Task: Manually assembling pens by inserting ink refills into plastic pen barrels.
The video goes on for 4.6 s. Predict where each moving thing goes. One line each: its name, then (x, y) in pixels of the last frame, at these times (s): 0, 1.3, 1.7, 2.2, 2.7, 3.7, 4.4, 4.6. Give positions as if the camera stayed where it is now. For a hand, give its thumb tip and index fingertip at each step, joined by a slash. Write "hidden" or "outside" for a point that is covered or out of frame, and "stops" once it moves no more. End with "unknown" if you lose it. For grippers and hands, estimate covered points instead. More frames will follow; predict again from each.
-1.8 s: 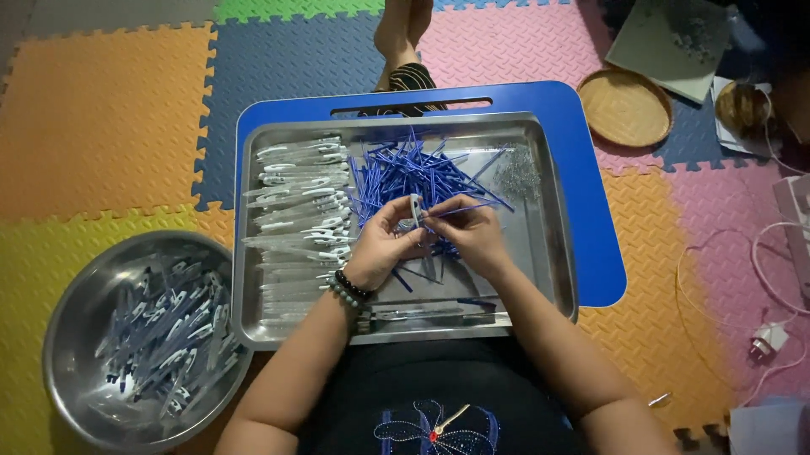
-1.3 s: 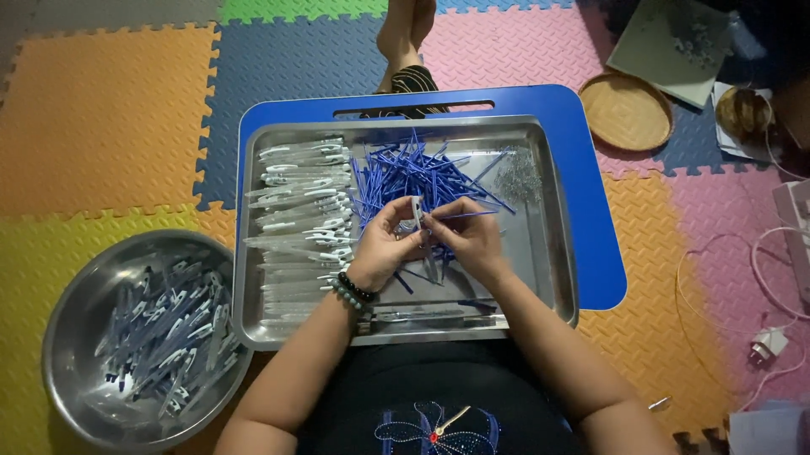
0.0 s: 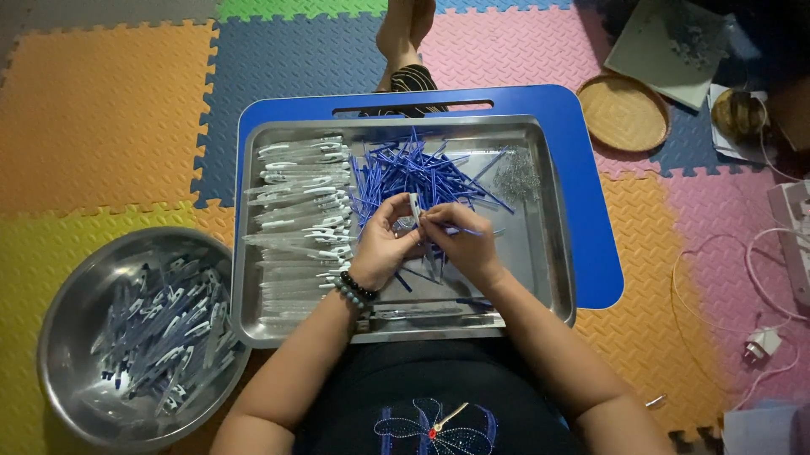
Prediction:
clear pen barrel with white clip: (420, 230) (432, 275) (430, 256) (432, 254) (417, 258) (403, 225) (158, 300) hidden
thin blue ink refill: (461, 229) (529, 194) (481, 178) (478, 185) (473, 193) hidden hidden hidden
left hand: (424, 229)/(410, 196) (437, 273)/(452, 226) (433, 250)/(436, 209) (437, 251)/(441, 218) (430, 236)/(436, 223) (409, 206)/(411, 218) (163, 310)/(155, 297) (172, 334)/(157, 322)
right hand: (419, 223)/(427, 221) (524, 167)/(521, 181) (459, 197)/(459, 190) (461, 201)/(460, 209) (466, 195)/(460, 203) (441, 221)/(434, 218) (541, 180)/(536, 168) (486, 288)/(490, 276)

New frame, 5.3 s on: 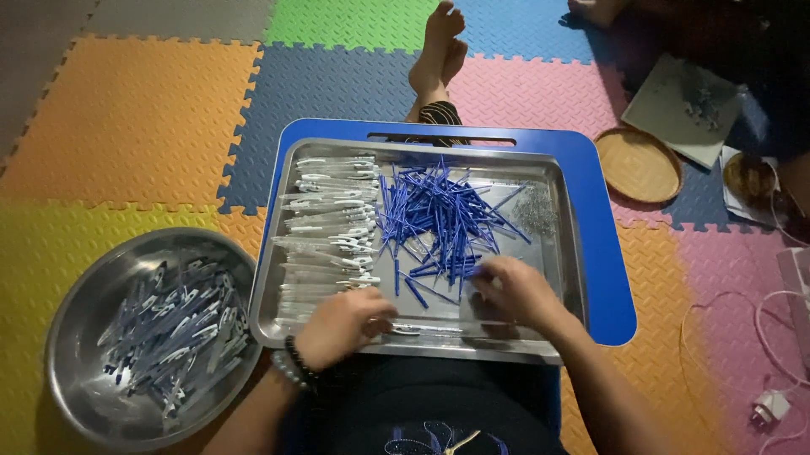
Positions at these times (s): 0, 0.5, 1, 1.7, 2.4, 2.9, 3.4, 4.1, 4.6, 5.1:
clear pen barrel with white clip: (424, 331) (419, 315) (442, 254) (434, 257) (434, 258) (432, 255) (436, 263) (438, 292) (432, 282) (403, 276)
thin blue ink refill: hidden hidden (494, 209) (467, 231) (470, 242) (464, 261) (479, 236) (499, 204) (471, 223) (462, 235)
left hand: (385, 324)/(391, 319) (406, 323)/(404, 320) (447, 227)/(447, 224) (430, 230)/(431, 222) (432, 233)/(430, 222) (430, 230)/(426, 220) (435, 234)/(437, 230) (451, 265)/(454, 261) (437, 253)/(442, 232) (434, 252)/(432, 243)
right hand: (477, 289)/(477, 280) (498, 219)/(489, 218) (477, 215)/(473, 215) (442, 248)/(446, 242) (439, 254)/(445, 243) (432, 246)/(436, 245) (456, 234)/(460, 211) (497, 205)/(484, 205) (465, 227)/(457, 226) (468, 222)/(462, 228)

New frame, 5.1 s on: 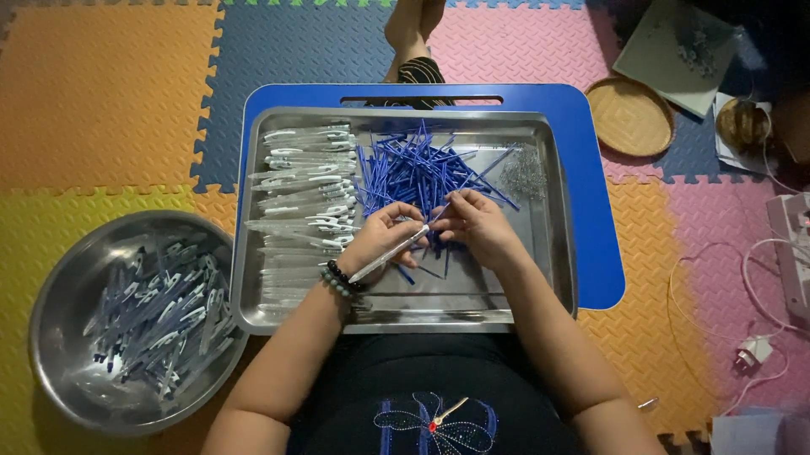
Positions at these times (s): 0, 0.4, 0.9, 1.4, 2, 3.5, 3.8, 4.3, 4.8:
clear pen barrel with white clip: (389, 254) (330, 205) hidden hidden hidden hidden hidden hidden hidden
thin blue ink refill: (449, 205) hidden hidden hidden hidden hidden hidden hidden (591, 168)
rectangular steel tray: (405, 220) (405, 213) (427, 214) (448, 202) (453, 199) (445, 191) (440, 197) (419, 205) (408, 219)
bunch of clear pens with white clips: hidden hidden hidden hidden (199, 320) (153, 230) (447, 260) (438, 265) (438, 268)
left hand: (420, 226)/(418, 216) (359, 200)/(359, 189) (231, 220)/(225, 203) (203, 333)/(191, 324) (217, 327)/(215, 317) (190, 245)/(155, 221) (444, 256)/(437, 256) (456, 293)/(450, 244) (408, 242)/(423, 238)
right hand: (456, 191)/(449, 197) (537, 152)/(537, 154) (586, 162)/(584, 160) (592, 154)/(579, 158) (580, 170)/(591, 165) (592, 144)/(575, 151) (593, 146)/(581, 152) (595, 157)/(591, 161) (586, 166)/(581, 173)

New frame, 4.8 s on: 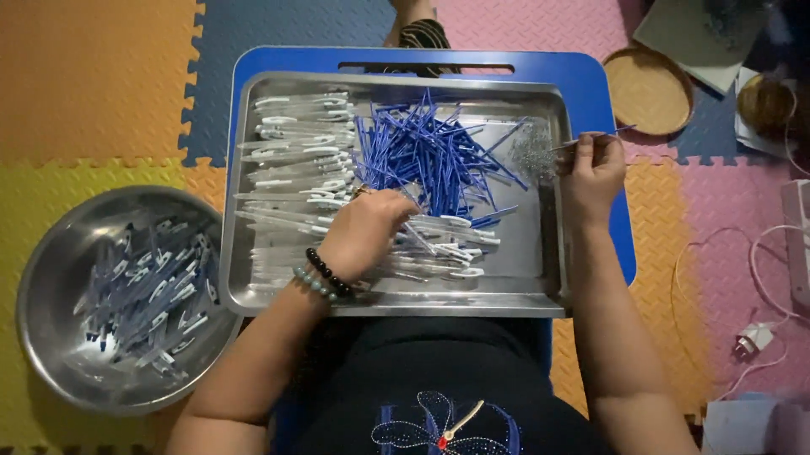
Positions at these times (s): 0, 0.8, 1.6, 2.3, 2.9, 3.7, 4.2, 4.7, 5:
thin blue ink refill: (592, 136) (577, 136) (587, 136) hidden hidden hidden (446, 171) (460, 167) (458, 183)
bunch of clear pens with white clips: (430, 246) (428, 258) (414, 267) stops
clear pen barrel with white clip: hidden hidden hidden hidden hidden hidden (396, 160) (419, 201) (417, 204)
left hand: (399, 219)/(415, 214) (430, 236)/(432, 227) (347, 181)/(366, 160) (257, 201)/(266, 183) (323, 205)/(323, 172) (321, 218)/(322, 176) (401, 164)/(400, 142) (414, 202)/(414, 164) (415, 203)/(413, 169)
right hand: (587, 135)/(582, 142) (578, 129)/(569, 137) (580, 131)/(573, 142) (422, 242)/(420, 231) (426, 263)/(426, 250) (436, 242)/(433, 229) (441, 179)/(429, 181) (445, 168)/(445, 173) (431, 197)/(437, 188)

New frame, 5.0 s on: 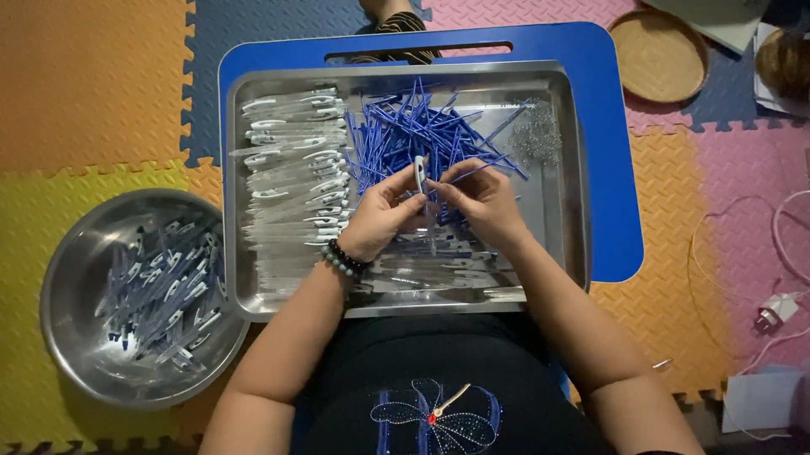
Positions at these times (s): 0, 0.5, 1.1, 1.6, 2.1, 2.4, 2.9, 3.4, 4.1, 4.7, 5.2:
thin blue ink refill: (466, 174) (472, 177) (469, 188) (456, 215) (479, 147) (484, 142) (493, 134) (467, 165) (456, 174) hidden hidden
clear pen barrel with white clip: (425, 197) (425, 199) (426, 199) (423, 199) (432, 215) (434, 229) (429, 232) (404, 228) (393, 219) (364, 190) (253, 96)
left hand: (423, 196)/(421, 161) (425, 199)/(422, 162) (424, 201)/(418, 164) (422, 196)/(416, 163) (431, 211)/(433, 175) (436, 222)/(444, 188) (432, 221)/(439, 175) (416, 204)/(426, 190) (412, 196)/(421, 191) (386, 162)/(391, 160) (267, 120)/(281, 94)
right hand: (438, 189)/(444, 180) (433, 192)/(442, 179) (428, 192)/(445, 185) (421, 194)/(422, 194) (454, 161)/(443, 155) (448, 170)/(448, 177) (473, 151)/(475, 141) (477, 149)/(465, 148) (466, 159)/(455, 167) (451, 162)/(439, 164) (546, 121)/(540, 116)

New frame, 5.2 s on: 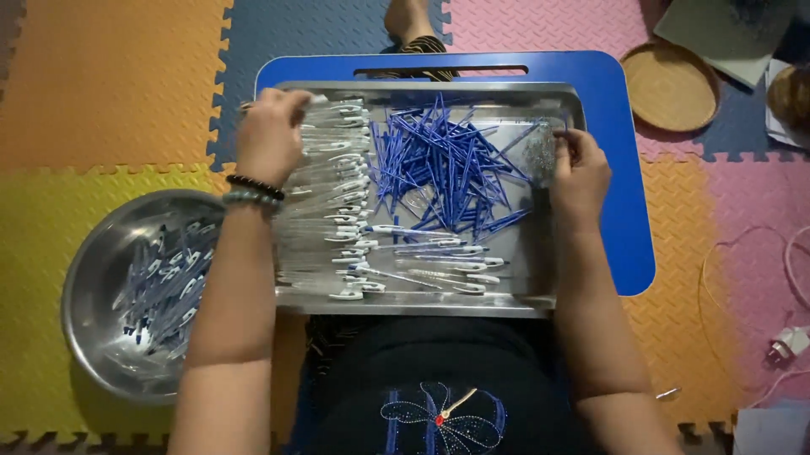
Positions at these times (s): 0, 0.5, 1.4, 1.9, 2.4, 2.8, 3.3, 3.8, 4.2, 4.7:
thin blue ink refill: hidden (541, 143) (500, 167) (478, 181) (480, 187) (477, 188) (471, 211) hidden hidden hidden
clear pen barrel with white clip: hidden hidden (441, 200) (439, 208) (439, 207) (438, 208) (436, 211) (436, 231) (435, 243) (424, 239)
left hand: (295, 125)/(310, 101) (373, 194)/(390, 188) (436, 176)/(431, 163) (426, 177)/(434, 164) (427, 184)/(433, 165) (429, 184)/(432, 166) (429, 183)/(433, 170) (441, 201)/(440, 189) (446, 210)/(449, 202) (430, 202)/(441, 188)
right hand: (560, 139)/(555, 134) (549, 134)/(526, 149) (479, 174)/(484, 170) (447, 198)/(461, 185) (445, 206)/(452, 192) (443, 205)/(451, 194) (437, 202)/(439, 200) (456, 186)/(449, 191) (459, 186)/(456, 188) (477, 171)/(485, 154)

